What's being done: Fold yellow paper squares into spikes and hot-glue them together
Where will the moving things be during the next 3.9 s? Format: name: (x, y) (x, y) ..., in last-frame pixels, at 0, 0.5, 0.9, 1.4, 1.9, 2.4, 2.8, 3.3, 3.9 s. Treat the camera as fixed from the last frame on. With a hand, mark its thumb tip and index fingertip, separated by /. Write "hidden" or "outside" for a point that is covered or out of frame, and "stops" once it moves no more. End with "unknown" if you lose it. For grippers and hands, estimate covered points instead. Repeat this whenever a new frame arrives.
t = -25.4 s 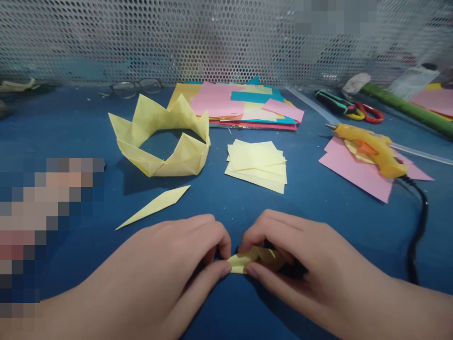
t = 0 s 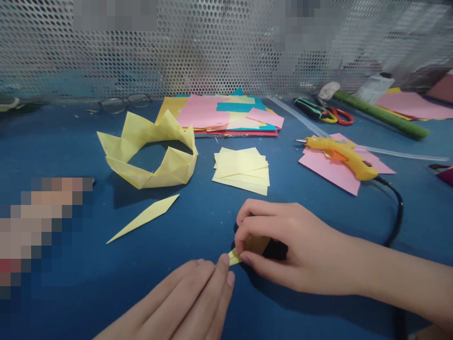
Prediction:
folded yellow paper spike: (239, 255) (242, 254) (248, 256) (238, 266) (222, 264) (219, 264) (226, 263) (223, 247) (226, 264)
right hand: (247, 254)/(242, 258) (245, 256)/(241, 255) (249, 261)/(245, 264) (244, 280)/(231, 266) (217, 279)/(221, 310) (219, 280)/(213, 318) (227, 277)/(220, 315) (226, 256)/(209, 278) (233, 252)/(209, 235)

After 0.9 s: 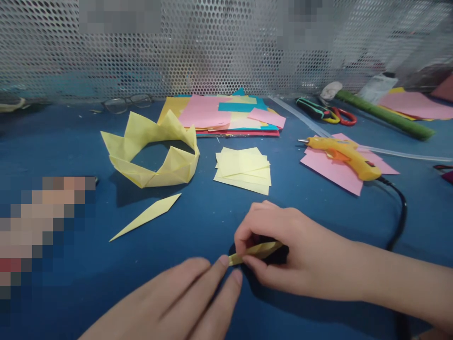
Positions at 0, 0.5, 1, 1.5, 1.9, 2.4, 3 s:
folded yellow paper spike: (249, 254) (240, 264) (224, 261) (221, 262) (228, 260) (225, 244) (228, 262)
right hand: (251, 260)/(247, 262) (245, 277)/(233, 263) (219, 276)/(223, 306) (221, 277)/(215, 314) (229, 274)/(222, 311) (228, 254)/(211, 276) (235, 250)/(211, 233)

